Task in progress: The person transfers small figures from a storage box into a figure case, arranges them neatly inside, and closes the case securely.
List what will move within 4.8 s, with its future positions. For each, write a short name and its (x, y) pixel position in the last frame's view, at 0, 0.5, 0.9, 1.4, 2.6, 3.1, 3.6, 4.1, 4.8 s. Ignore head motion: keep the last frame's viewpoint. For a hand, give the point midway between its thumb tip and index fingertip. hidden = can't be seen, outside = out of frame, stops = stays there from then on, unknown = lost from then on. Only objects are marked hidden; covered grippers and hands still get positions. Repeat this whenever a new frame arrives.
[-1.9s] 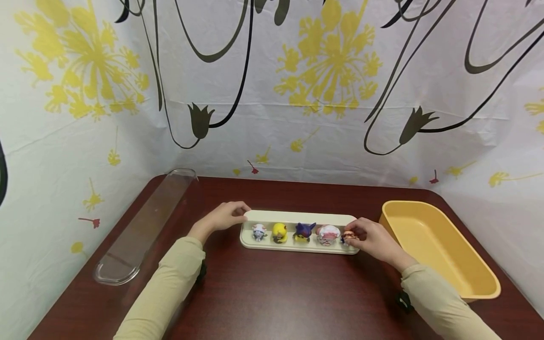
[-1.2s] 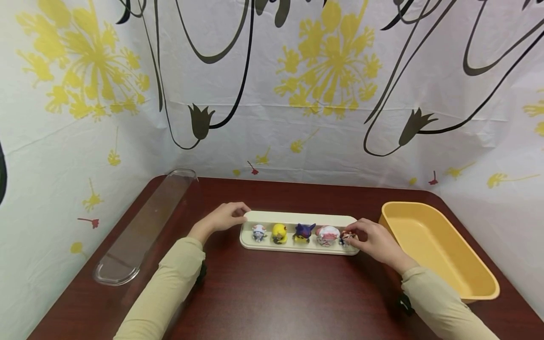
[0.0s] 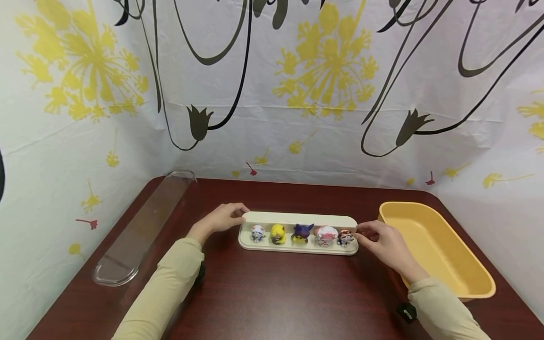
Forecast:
clear plastic case cover: (149, 229) (149, 229) (149, 229) (149, 229) (149, 229) (149, 229) (150, 226) (152, 224) (150, 208)
left hand: (253, 217) (251, 214) (252, 207) (225, 208) (149, 215) (159, 228) (166, 230) (163, 227) (152, 192)
right hand: (361, 233) (362, 240) (363, 244) stops

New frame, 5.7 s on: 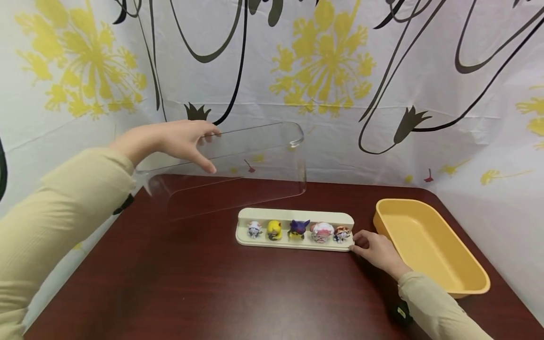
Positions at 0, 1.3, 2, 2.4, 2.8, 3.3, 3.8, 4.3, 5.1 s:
clear plastic case cover: (224, 169) (298, 179) (304, 191) (304, 192) (304, 196) (303, 198) (301, 200) (301, 202) (300, 205)
left hand: (224, 152) (294, 165) (303, 174) (305, 177) (306, 180) (306, 183) (306, 185) stops

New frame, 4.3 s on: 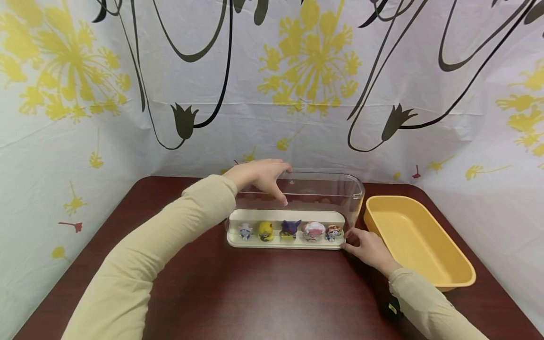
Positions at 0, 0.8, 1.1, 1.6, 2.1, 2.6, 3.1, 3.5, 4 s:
clear plastic case cover: (291, 202) (290, 205) (289, 207) (289, 210) (288, 212) (288, 214) (287, 215) (287, 216) hidden
left hand: (296, 187) (295, 188) (295, 190) (295, 194) (294, 197) (294, 199) stops

